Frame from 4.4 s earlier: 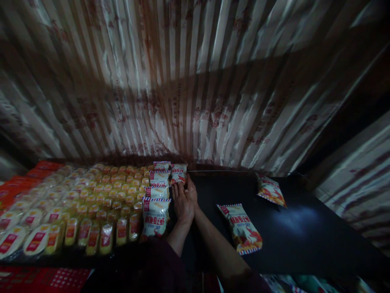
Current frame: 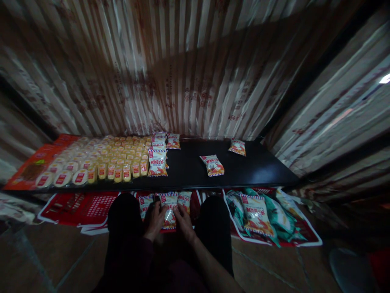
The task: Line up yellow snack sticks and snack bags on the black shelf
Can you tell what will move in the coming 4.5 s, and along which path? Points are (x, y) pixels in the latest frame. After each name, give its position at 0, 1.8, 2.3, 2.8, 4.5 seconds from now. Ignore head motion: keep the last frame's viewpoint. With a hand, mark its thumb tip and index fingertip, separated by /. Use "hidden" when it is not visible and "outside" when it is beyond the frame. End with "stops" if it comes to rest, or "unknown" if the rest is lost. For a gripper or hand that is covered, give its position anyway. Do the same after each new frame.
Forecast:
white and orange snack bag with striped edges: (168, 211) (163, 210) (159, 213) (158, 212) (163, 209)
left hand: (165, 204)/(165, 203) (160, 204)/(160, 204) (155, 203)/(159, 205) (151, 205)/(157, 203) (157, 205)/(161, 202)
right hand: (175, 208)/(173, 203) (167, 221)/(164, 210) (162, 227)/(158, 216) (158, 237)/(154, 222) (164, 226)/(169, 209)

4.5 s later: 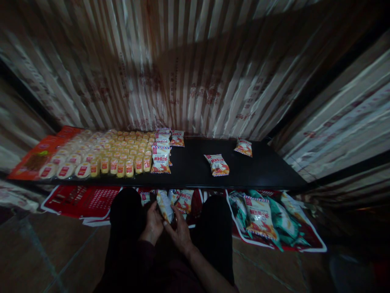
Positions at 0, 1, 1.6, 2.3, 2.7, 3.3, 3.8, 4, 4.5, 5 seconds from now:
white and orange snack bag with striped edges: (165, 207) (170, 204) (173, 204) (181, 194) (185, 177) (186, 165) (186, 160) (186, 157) (184, 147) (181, 143)
left hand: (159, 202)/(163, 199) (167, 202)/(162, 195) (173, 200)/(164, 194) (176, 184)/(175, 185) (180, 172)/(178, 170) (187, 173)/(182, 164) (182, 168)/(178, 161) (182, 167)/(179, 160) (183, 157)/(178, 152) (182, 149)/(178, 147)
right hand: (166, 223)/(171, 206) (182, 213)/(180, 205) (177, 208)/(175, 203) (185, 197)/(181, 194) (190, 180)/(188, 178) (191, 166)/(192, 164) (187, 165)/(193, 160) (187, 162)/(193, 158) (186, 152)/(190, 147) (183, 148)/(188, 143)

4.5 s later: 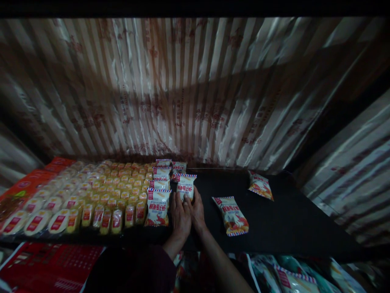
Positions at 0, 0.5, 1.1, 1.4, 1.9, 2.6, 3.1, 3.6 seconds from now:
white and orange snack bag with striped edges: (185, 189) (182, 183) (180, 181) (179, 181) (180, 181) (180, 182) stops
left hand: (184, 202)/(178, 193) (183, 191)/(178, 186) (182, 194)/(181, 188) (182, 194)/(179, 187) (183, 195)/(178, 187) (186, 197)/(181, 186) (193, 224)/(190, 211) (195, 279)/(195, 254)
right hand: (187, 195)/(192, 186) (184, 188)/(190, 180) (183, 188)/(187, 180) (182, 187)/(187, 180) (182, 189)/(188, 181) (184, 193)/(188, 181) (192, 210)/(194, 199) (191, 258)/(186, 241)

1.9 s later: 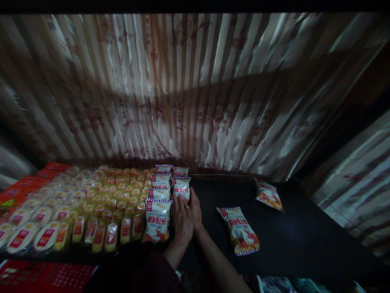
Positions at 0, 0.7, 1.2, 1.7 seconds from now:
left hand: (185, 206)/(179, 196) (188, 208)/(182, 196) (197, 241)/(192, 224) outside/(199, 278)
right hand: (184, 199)/(190, 189) (185, 203)/(190, 190) (194, 223)/(197, 210) (194, 283)/(188, 262)

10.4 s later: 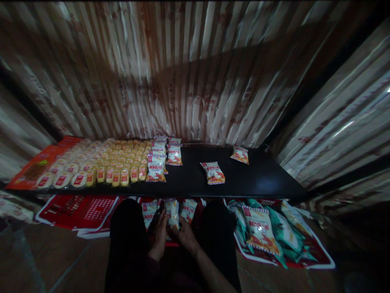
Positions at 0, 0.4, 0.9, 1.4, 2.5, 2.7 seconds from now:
white and orange snack bag with striped edges: (172, 214) (169, 215) (173, 212) (178, 198) (181, 170) (181, 167)
left hand: (166, 213)/(166, 209) (166, 217)/(161, 210) (171, 216)/(166, 208) (172, 201)/(170, 194) (179, 188)/(176, 177) (179, 186)/(177, 176)
right hand: (170, 224)/(171, 215) (174, 224)/(175, 212) (176, 219)/(174, 213) (180, 203)/(179, 200) (183, 173)/(182, 173) (182, 170)/(182, 169)

